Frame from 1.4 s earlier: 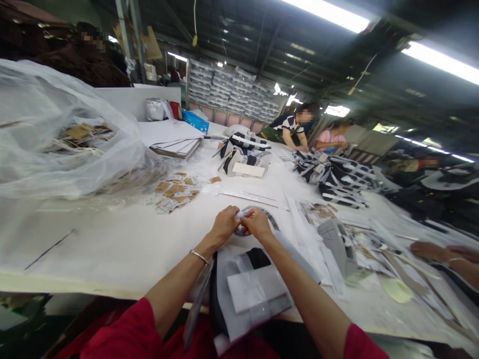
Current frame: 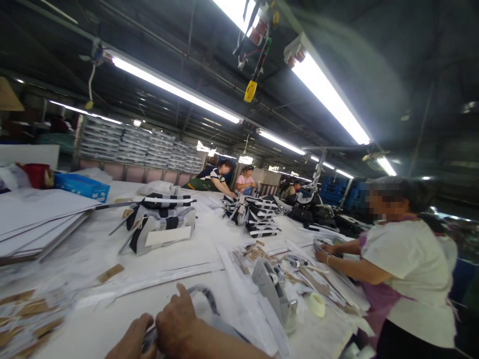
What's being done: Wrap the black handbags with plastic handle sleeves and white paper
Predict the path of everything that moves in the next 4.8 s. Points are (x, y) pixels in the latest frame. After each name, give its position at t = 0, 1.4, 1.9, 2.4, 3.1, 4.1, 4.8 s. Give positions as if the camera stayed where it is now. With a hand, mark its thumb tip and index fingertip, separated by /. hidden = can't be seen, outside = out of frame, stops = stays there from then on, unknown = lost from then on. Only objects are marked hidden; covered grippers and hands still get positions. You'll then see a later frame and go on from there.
black handbag wrapped in white paper: (216, 329) outside outside outside outside (174, 245) (173, 239)
right hand: (157, 343)/(163, 325) (158, 339)/(159, 311) (253, 354)/(247, 335) outside/(250, 334) (229, 336)/(226, 333) (206, 245)/(209, 240) (227, 273)/(230, 260)

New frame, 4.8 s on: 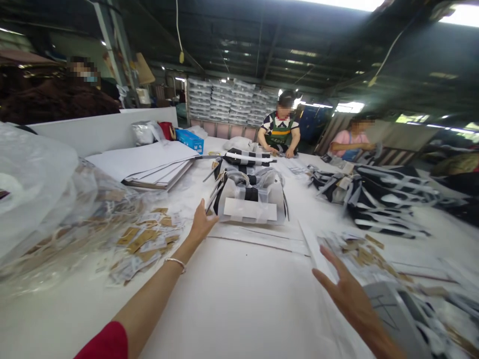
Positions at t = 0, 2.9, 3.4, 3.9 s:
left hand: (218, 216)/(204, 199) (334, 307)/(320, 278) (326, 299)/(311, 271) (327, 319)/(311, 285)

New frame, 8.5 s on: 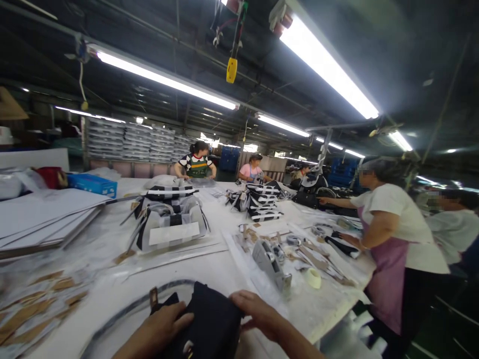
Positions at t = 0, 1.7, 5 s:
black handbag with gold buckle: (201, 324) (171, 353) (177, 319)
left hand: (188, 311)/(186, 315) (175, 340)/(175, 345) unknown
right hand: (235, 293)/(230, 301) (185, 338)/(185, 345) outside/(183, 354)

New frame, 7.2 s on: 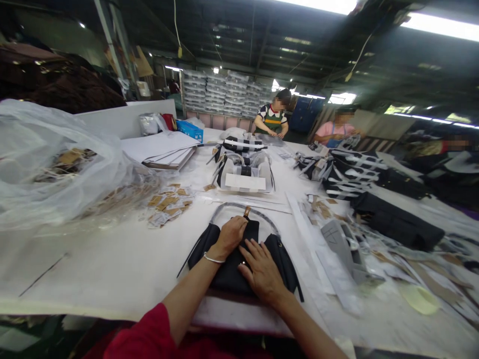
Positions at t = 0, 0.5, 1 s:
black handbag with gold buckle: (239, 261) (242, 240) (245, 217)

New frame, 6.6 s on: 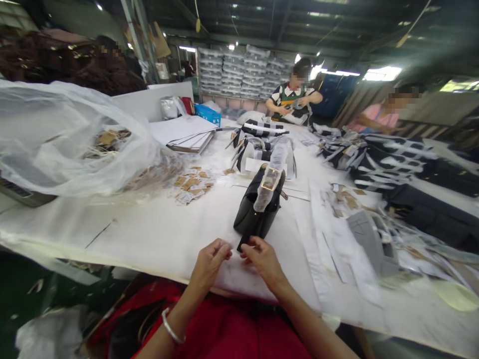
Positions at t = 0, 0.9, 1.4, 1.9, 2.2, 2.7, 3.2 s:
small clear plastic sleeve: (228, 253) (221, 255) (219, 269) stops
left hand: (230, 244)/(229, 255) (221, 252)/(224, 258) (228, 254)/(226, 261) (229, 255)/(227, 262) stops

